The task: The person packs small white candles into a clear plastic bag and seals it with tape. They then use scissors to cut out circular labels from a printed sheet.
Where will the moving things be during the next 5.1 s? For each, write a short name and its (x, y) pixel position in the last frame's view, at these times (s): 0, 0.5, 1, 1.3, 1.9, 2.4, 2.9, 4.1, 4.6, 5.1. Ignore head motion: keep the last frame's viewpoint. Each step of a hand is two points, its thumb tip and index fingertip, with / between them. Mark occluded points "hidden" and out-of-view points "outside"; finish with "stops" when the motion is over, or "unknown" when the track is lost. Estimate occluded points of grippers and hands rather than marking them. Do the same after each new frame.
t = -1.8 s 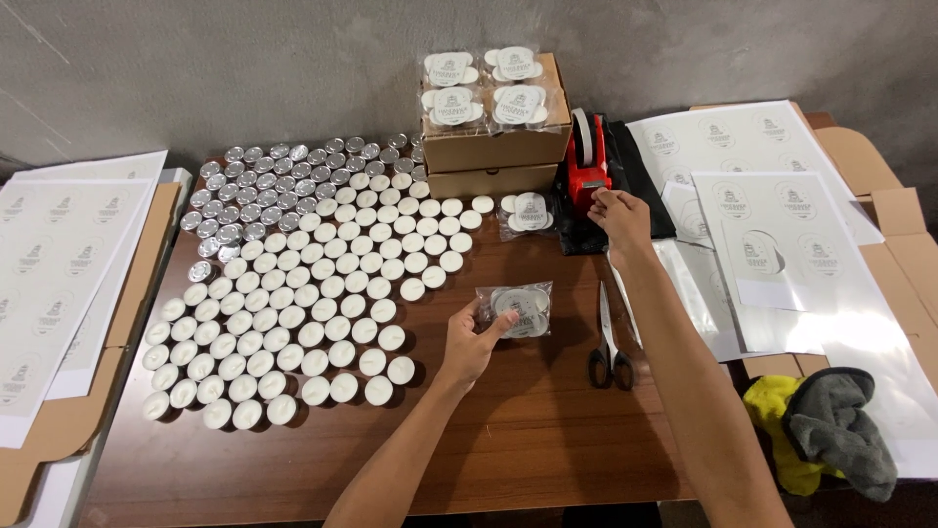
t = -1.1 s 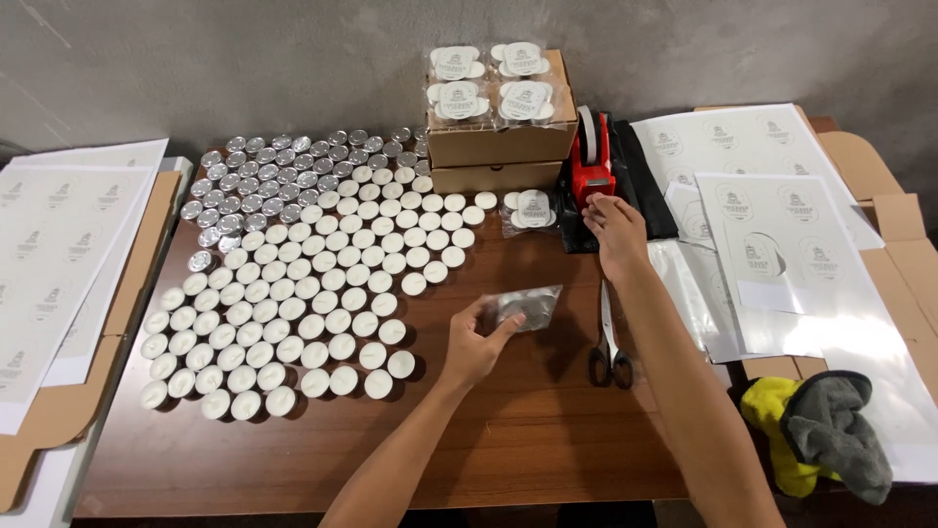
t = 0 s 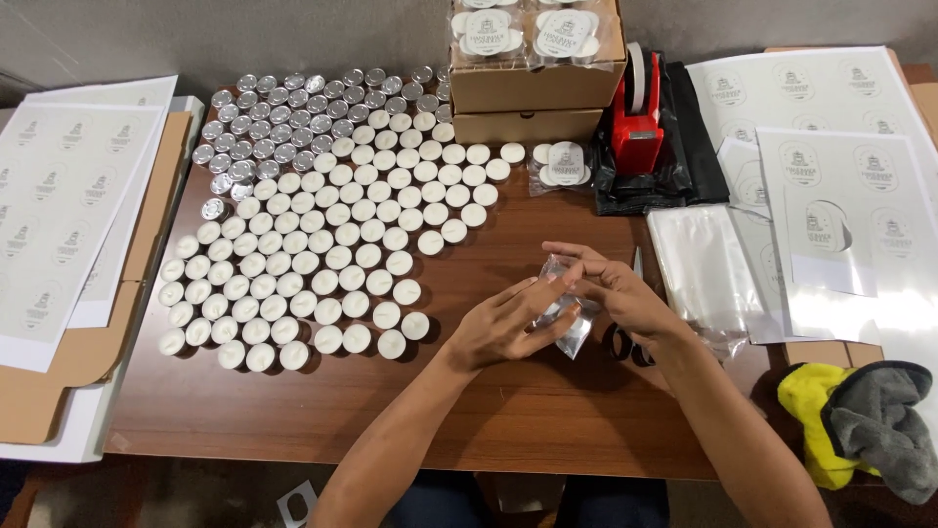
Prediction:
clear plastic bag of white candles: (566, 305) (563, 309) (569, 308) (565, 308) (546, 277) (574, 210) (559, 159) (568, 161) stops
left hand: (555, 310)/(574, 310) (557, 325)/(579, 317) (560, 319)/(580, 315) (549, 308)/(567, 315) (545, 274)/(539, 272) (523, 266)/(529, 254) (526, 271)/(541, 268) (521, 275)/(539, 277) (525, 276)/(543, 282) (517, 275)/(534, 286)
right hand: (563, 287)/(563, 300) (559, 305)/(556, 299) (560, 297)/(568, 272) (580, 298)/(550, 292) (562, 271)/(567, 252) (585, 207)/(608, 184) (574, 157)/(585, 148) (571, 294)/(579, 270) (598, 312)/(618, 307) (637, 298)/(665, 286)

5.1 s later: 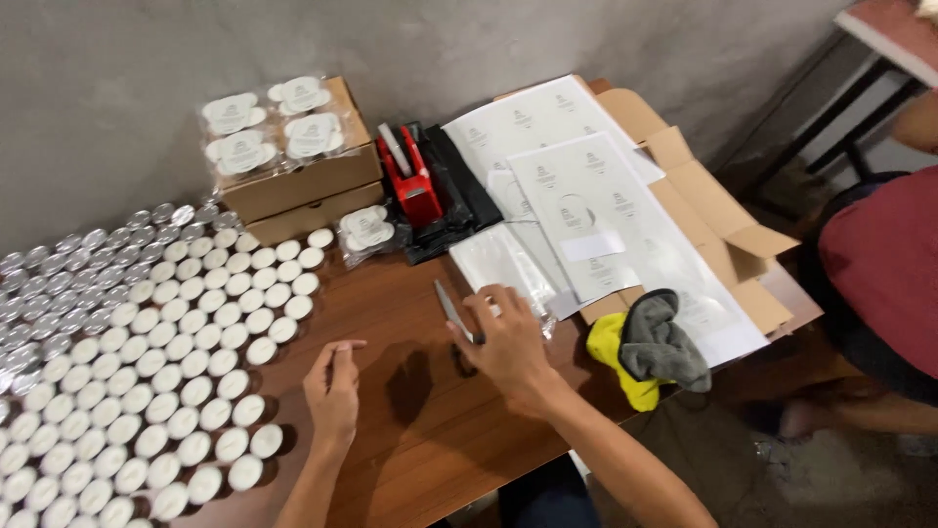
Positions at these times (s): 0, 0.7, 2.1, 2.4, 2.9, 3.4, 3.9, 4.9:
L-shaped printed label sheet: (619, 220) (618, 218) (404, 291) (371, 278) (388, 290) (403, 294) (413, 316) (422, 315)
black-handled scissors: (457, 326) (457, 326) hidden hidden (502, 362) (592, 387) (482, 450) (457, 416)
left hand: (344, 346)/(366, 348) (344, 344)/(366, 344) (355, 352)/(349, 331) (333, 351)/(319, 338) (341, 358)/(331, 337) (364, 357)/(365, 327) (374, 356)/(377, 328) (390, 365)/(392, 342)
right hand: (448, 322)/(467, 303) (641, 261)/(701, 243) (486, 325)/(483, 313) (503, 351)/(504, 353) (525, 378)/(531, 359) (633, 400)/(634, 387) (517, 464)/(523, 459) (479, 437)/(490, 432)

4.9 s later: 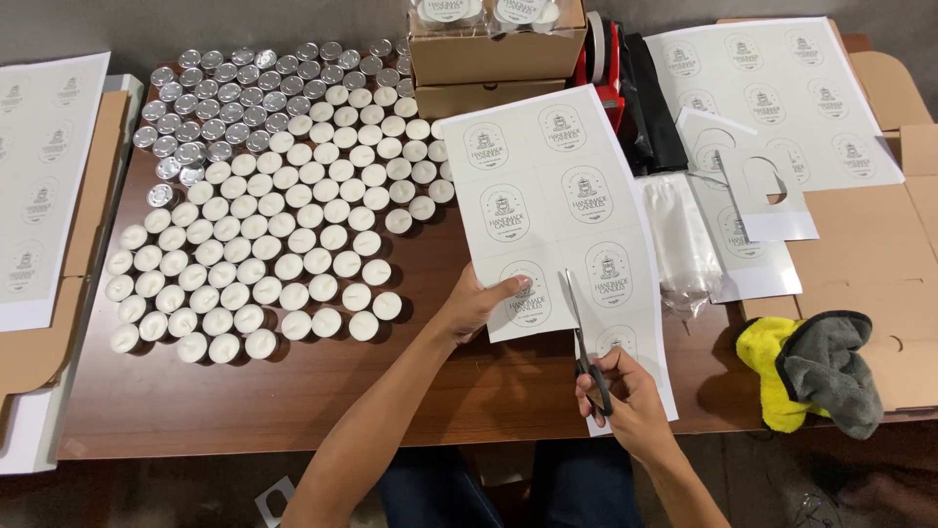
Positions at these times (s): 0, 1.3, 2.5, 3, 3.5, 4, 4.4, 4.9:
L-shaped printed label sheet: (560, 242) (571, 256) (582, 288) (579, 290) (579, 287) (579, 281) (583, 279) (584, 268)
black-handled scissors: (585, 356) (581, 330) (624, 344) (617, 319) (619, 314) (596, 301) (580, 293) (566, 290)
left hand: (529, 281)/(530, 258) (537, 290)/(537, 271) (518, 299)/(532, 275) (515, 307)/(529, 275) (515, 305)/(530, 276) (518, 305)/(530, 275) (518, 305)/(529, 271) (527, 307)/(519, 282)
right hand: (582, 383)/(599, 383) (576, 347)/(588, 357) (656, 365)/(658, 367) (650, 348)/(651, 342) (644, 346)/(654, 338) (625, 334)/(636, 326) (609, 325)/(621, 318) (601, 322)/(604, 310)

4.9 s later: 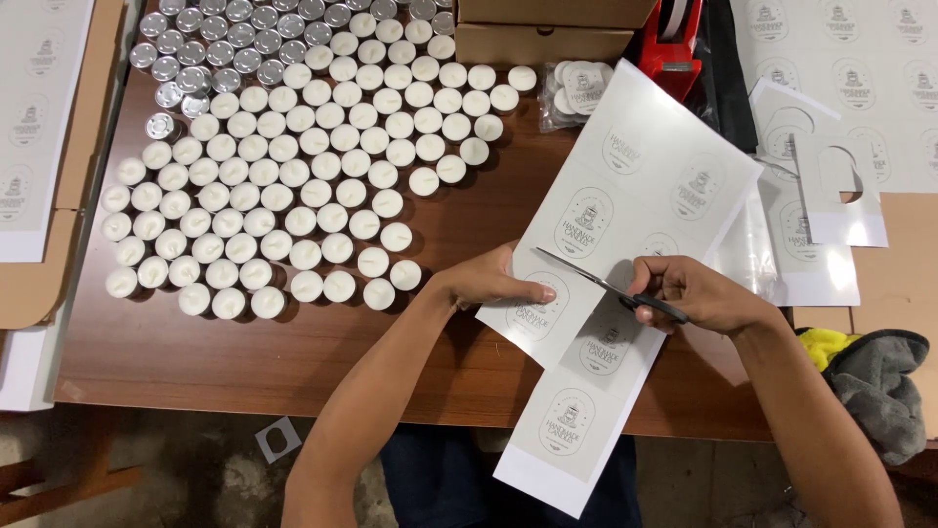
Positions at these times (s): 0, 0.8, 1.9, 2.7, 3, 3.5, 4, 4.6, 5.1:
L-shaped printed label sheet: (623, 257) (620, 259) (617, 274) (622, 276) (656, 249) outside (925, 217) (908, 207) (908, 207)
black-handled scissors: (619, 293) (607, 285) (593, 290) (585, 289) (585, 289) (585, 289) (585, 289) (571, 290) (577, 288)
small square printed label piece: hidden (542, 301) (500, 222) (516, 233) (520, 234) (526, 233) (515, 232) (514, 203) (513, 203)
left hand: (560, 299)/(551, 267) (559, 298)/(558, 269) (511, 216)/(501, 198) (535, 223)/(515, 216) (539, 223)/(519, 213) (536, 221)/(533, 213) (521, 214)/(522, 203) (495, 191)/(499, 197) (484, 199)/(470, 166)
right hand: (634, 318)/(638, 304) (619, 311)/(627, 296) (595, 311)/(603, 296) (656, 286)/(697, 269) (723, 247)/(747, 231) outside outside (559, 317)/(586, 306) (607, 303)/(619, 295)

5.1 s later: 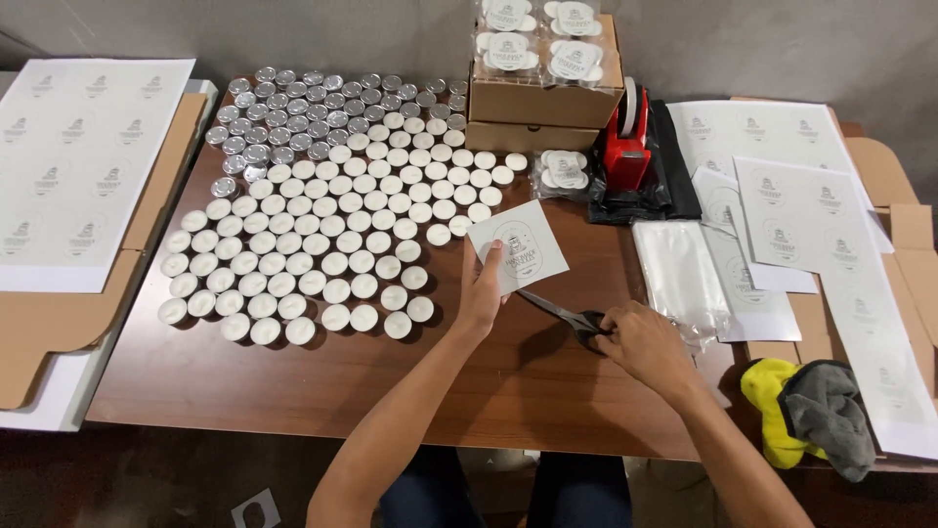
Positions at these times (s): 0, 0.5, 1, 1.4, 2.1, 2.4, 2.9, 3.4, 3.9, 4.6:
black-handled scissors: (572, 318) (626, 322) (560, 278) (552, 284) (558, 289) (558, 289) (565, 282) stops
small square printed label piece: (519, 246) (506, 235) (498, 228) (509, 240) (512, 251) (512, 251) (519, 257) stops
left hand: (497, 241)/(484, 219) (500, 241)/(485, 227) (508, 234)/(494, 227) (519, 256)/(500, 242) (532, 273)/(502, 242) (536, 273)/(507, 239) (543, 281)/(514, 244) (545, 288)/(514, 251) (544, 285)/(515, 246) (547, 279)/(522, 245)
right hand: (598, 338)/(608, 332) (621, 357)/(609, 344) (538, 303)/(543, 302) (531, 288)/(547, 329) (530, 311)/(538, 340) (531, 312)/(548, 342) (535, 300)/(551, 333) (534, 300)/(552, 331) (535, 301)/(553, 329) (542, 307)/(559, 332)

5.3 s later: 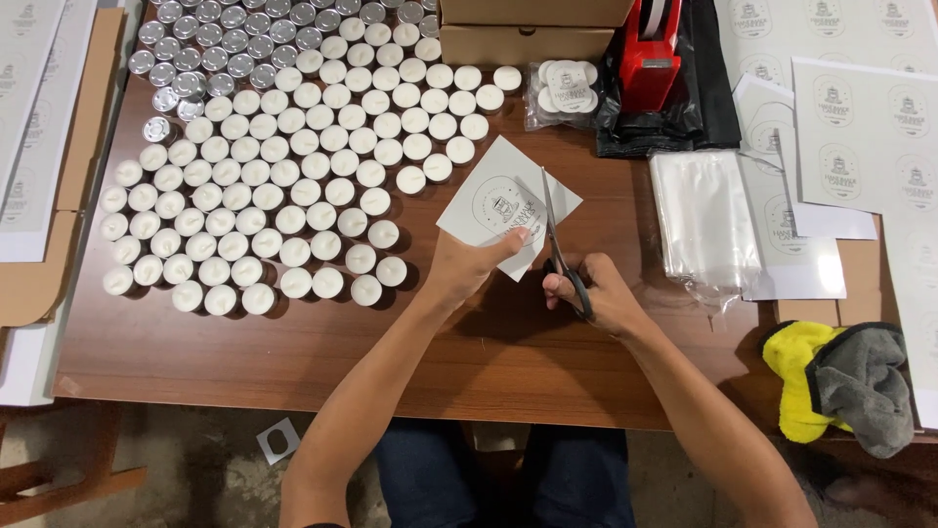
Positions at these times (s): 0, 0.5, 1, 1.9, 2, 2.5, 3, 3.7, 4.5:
left hand: (531, 236)/(510, 197) (529, 235)/(512, 196) (526, 236)/(511, 199) (516, 242)/(510, 208) (514, 243)/(507, 206) (527, 223)/(524, 217) (538, 232)/(527, 232) (533, 225)/(528, 224) (535, 230)/(533, 231)

